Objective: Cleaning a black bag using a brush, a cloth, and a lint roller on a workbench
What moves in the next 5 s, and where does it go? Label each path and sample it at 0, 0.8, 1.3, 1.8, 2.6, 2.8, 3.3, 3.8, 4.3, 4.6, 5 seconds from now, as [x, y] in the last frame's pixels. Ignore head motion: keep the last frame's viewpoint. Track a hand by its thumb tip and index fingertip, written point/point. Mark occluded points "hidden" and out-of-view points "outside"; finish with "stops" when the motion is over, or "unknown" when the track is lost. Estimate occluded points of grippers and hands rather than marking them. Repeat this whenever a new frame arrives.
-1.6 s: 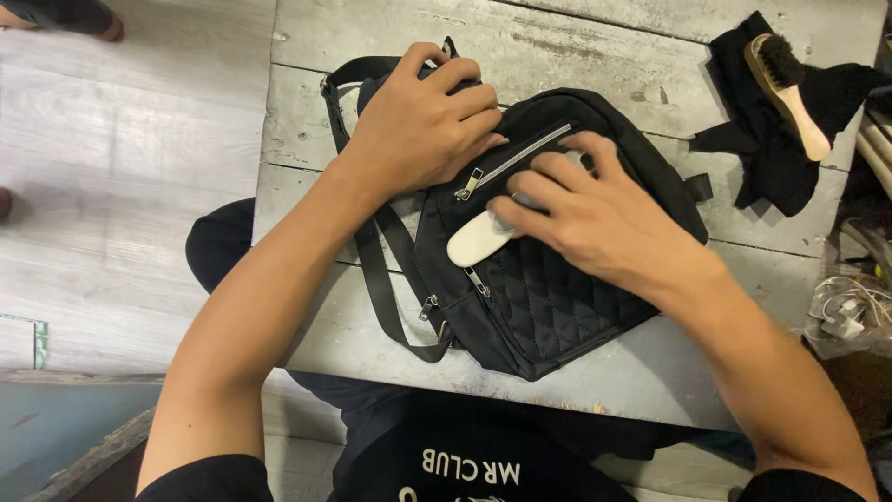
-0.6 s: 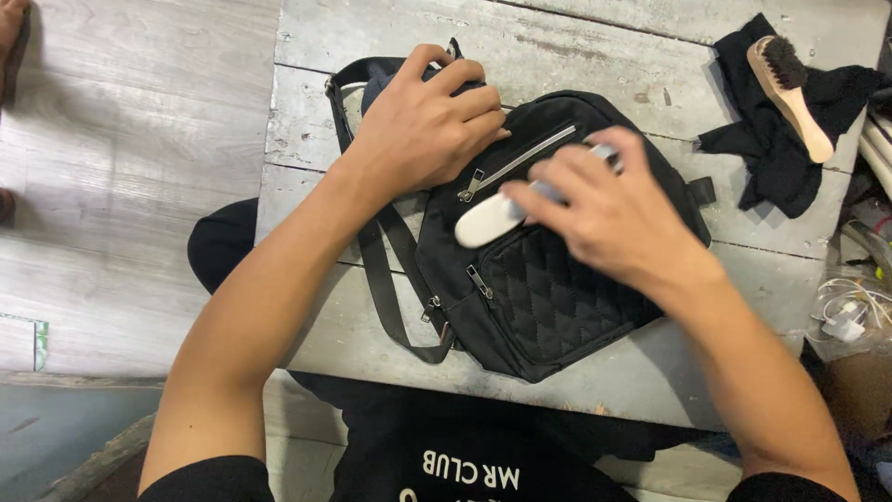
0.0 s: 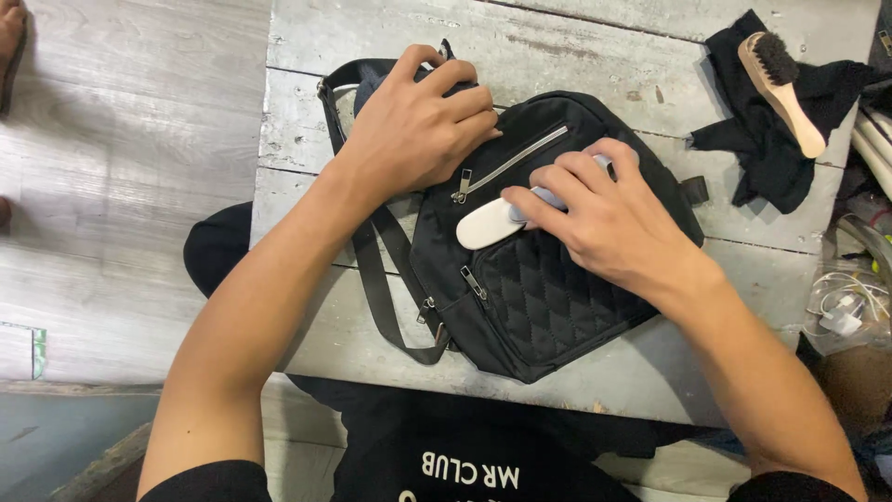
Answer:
white brush with gray grip: [530, 204] [539, 195] [599, 145] [539, 199] [622, 159] [564, 166] [594, 143] [586, 134] [516, 175] [503, 182] [493, 178]
small dark gray cloth: [386, 91] [386, 88] [382, 91] [384, 91] [382, 89] [382, 87] [380, 89] [376, 101] [452, 98] stops
left hand: [502, 125]/[479, 118] [502, 124]/[476, 118] [503, 124]/[476, 119] [505, 126]/[479, 116] [502, 126]/[474, 118] [504, 126]/[478, 118] [503, 127]/[476, 118] [489, 131]/[466, 134] [479, 134]/[471, 129] stops
right hand: [561, 186]/[525, 177] [585, 184]/[530, 182] [628, 164]/[566, 156] [599, 184]/[537, 183] [652, 177]/[604, 156] [599, 168]/[550, 155] [609, 151]/[566, 135] [591, 143]/[550, 128] [542, 163]/[503, 154] [536, 172]/[484, 176] [524, 168]/[485, 157]

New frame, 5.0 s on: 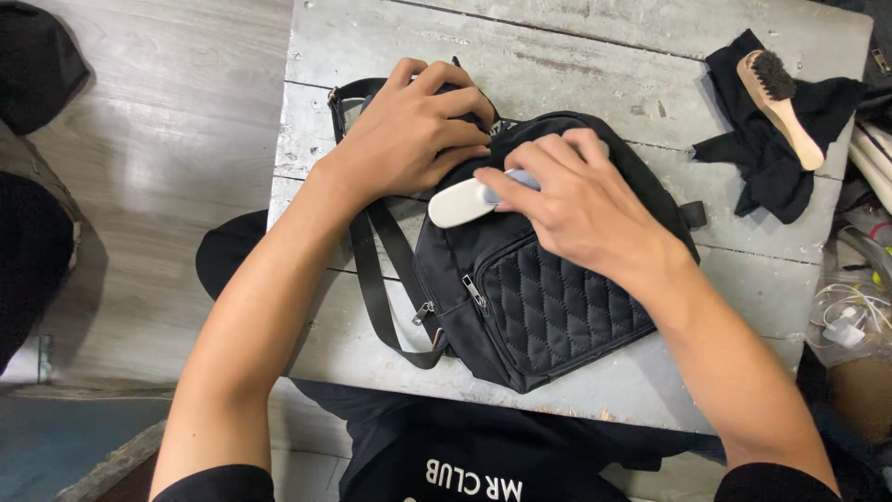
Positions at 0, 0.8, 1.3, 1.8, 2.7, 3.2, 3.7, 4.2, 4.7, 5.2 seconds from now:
black quilted backpack: [549, 251] [548, 251] [552, 250] [556, 238] [553, 220] [566, 230] stops
white brush with gray grip: [505, 190] [615, 150] [674, 177] [690, 251] [518, 155] [542, 162] [514, 205] [510, 211] [539, 149] [494, 234]
small dark gray cloth: [464, 114] [459, 119] [378, 116] [373, 126] [377, 184] [389, 198] stops
left hand: [491, 150]/[481, 147] [492, 155]/[480, 147] [504, 146]/[480, 136] [496, 144]/[461, 139] [406, 107]/[394, 116] [447, 147]/[434, 131] stops
right hand: [535, 180]/[497, 169] [619, 157]/[596, 132] [675, 193]/[675, 144] [671, 260]/[706, 262] [516, 177]/[508, 115] [536, 185]/[524, 134] [515, 224]/[491, 177] [515, 224]/[484, 183] [521, 185]/[504, 139] [502, 246]/[470, 205]

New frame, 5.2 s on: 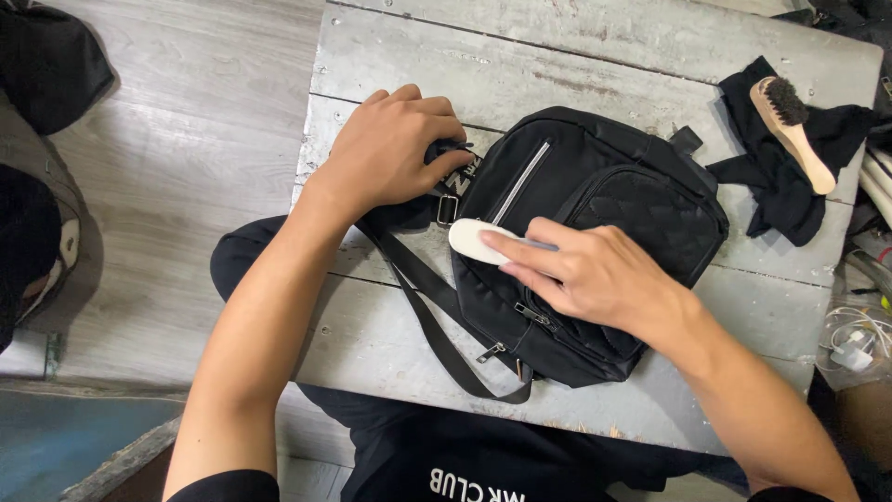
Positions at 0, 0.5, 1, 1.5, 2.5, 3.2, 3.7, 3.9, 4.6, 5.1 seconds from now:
white brush with gray grip: [513, 247] [569, 194] [548, 210] [524, 244] [541, 261] [580, 187] [545, 244] [559, 231] [568, 206] [518, 289]
right hand: [519, 258]/[491, 218] [564, 220]/[545, 175] [539, 243]/[519, 202] [537, 246]/[501, 213] [550, 269]/[521, 235] [568, 211]/[549, 175] [541, 269]/[520, 231] [559, 255]/[538, 214] [560, 226]/[548, 178] [521, 300]/[502, 255]

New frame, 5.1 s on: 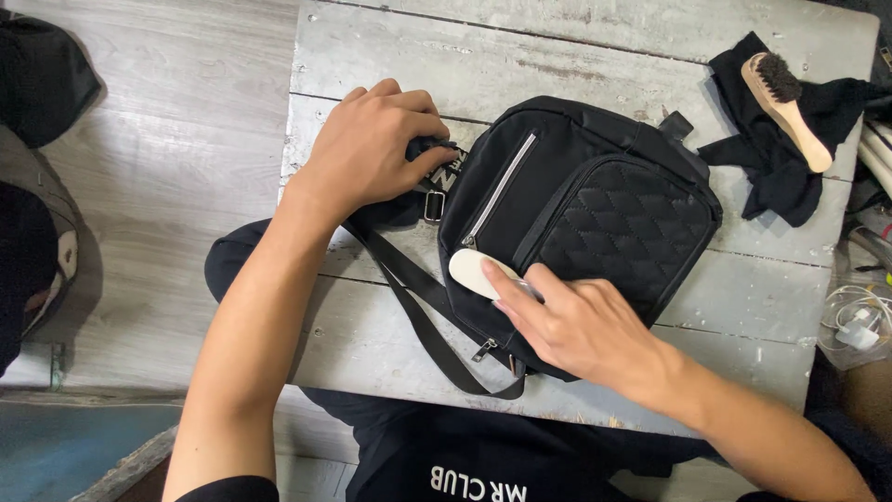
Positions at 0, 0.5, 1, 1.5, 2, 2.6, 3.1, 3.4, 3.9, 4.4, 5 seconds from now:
black quilted backpack: [574, 236] [571, 231] [585, 230] [585, 230] [585, 230] [586, 230] [562, 194] [539, 134] [564, 139] [554, 166] [550, 168]
white brush with gray grip: [509, 283] [653, 185] [741, 176] [705, 181] [699, 187] [635, 275] [636, 281] [689, 225] [642, 233] [618, 249] [627, 246]
small dark gray cloth: [393, 206] [395, 203] [387, 233] [452, 349] [389, 175] [395, 176] [373, 209] [355, 216] [422, 164] [423, 209] [411, 209]
left hand: [454, 154]/[442, 143] [453, 146]/[434, 139] [505, 288]/[484, 263] [550, 323]/[520, 308] [515, 243]/[493, 168] [534, 151]/[471, 135] [453, 132]/[403, 136] [459, 133]/[402, 133] [530, 139]/[528, 7] [514, 183]/[511, 53] [515, 187]/[511, 54]
right hand: [512, 294]/[490, 250] [646, 207]/[655, 157] [696, 186]/[711, 186] [674, 197]/[697, 158] [664, 207]/[692, 168] [635, 308]/[619, 287] [631, 317]/[666, 284] [667, 239]/[707, 246] [599, 265]/[652, 216] [598, 266]/[595, 222] [599, 271]/[594, 225]

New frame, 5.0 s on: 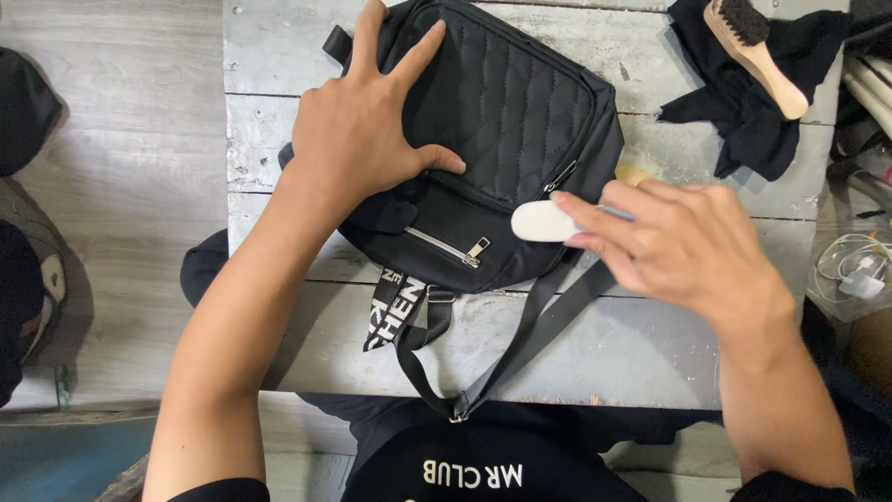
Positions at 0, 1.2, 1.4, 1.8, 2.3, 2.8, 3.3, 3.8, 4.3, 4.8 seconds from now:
black quilted backpack: [479, 146] [449, 143] [449, 151] [464, 149] [490, 163] [471, 130] [479, 136] [461, 134] stops
white brush with gray grip: [581, 220] [621, 157] [579, 175] [584, 191] [568, 246] [602, 197] [529, 249] [531, 241] [477, 255] [533, 239]
small dark gray cloth: [355, 202] [277, 191] [323, 128] [317, 116] [323, 190] [291, 195] [292, 141] [296, 145] stops
left hand: [463, 168]/[439, 26] [353, 133]/[307, 90] [390, 84]/[357, 31] [414, 64]/[365, 12] [426, 141]/[365, 97] [390, 126]/[296, 100] [470, 200]/[451, 76] stops
right hand: [556, 249]/[546, 201] [618, 180]/[614, 142] [542, 239]/[566, 205] [567, 248]/[595, 180] [555, 264]/[575, 206] [564, 245]/[599, 162] [551, 260]/[520, 227] [529, 261]/[494, 224] [496, 274]/[464, 241] [530, 263]/[506, 224]

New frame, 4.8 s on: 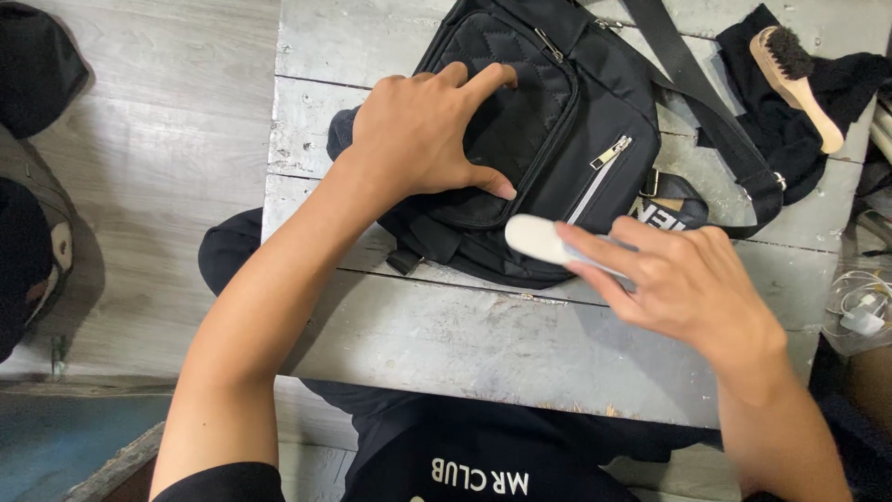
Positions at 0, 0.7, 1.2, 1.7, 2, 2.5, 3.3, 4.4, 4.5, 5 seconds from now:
black quilted backpack: [521, 139] [523, 139] [522, 137] [516, 142] [508, 147] [521, 161] [515, 167] stops
white brush with gray grip: [573, 247] [583, 244] [619, 197] [603, 159] [575, 177] [588, 143] [554, 150] [556, 141] stops
small dark gray cloth: [346, 137] [346, 134] [346, 132] [419, 122] [496, 287] [450, 217] [509, 285] [491, 252] [517, 229] [478, 244]
left hand: [512, 200]/[501, 82] [511, 204]/[504, 84] [514, 198]/[502, 83] [443, 131]/[414, 103] [503, 290]/[514, 260] [441, 224]/[442, 186] [477, 276]/[511, 254] [529, 241]/[537, 230] [571, 229]/[571, 231] [476, 255]/[496, 236]
right hand: [566, 271]/[548, 230] [593, 266]/[571, 217] [603, 242]/[593, 193] [579, 224]/[630, 173] [568, 210]/[601, 205] [573, 167]/[618, 153] [548, 181]/[597, 164] [560, 176]/[594, 167] stops

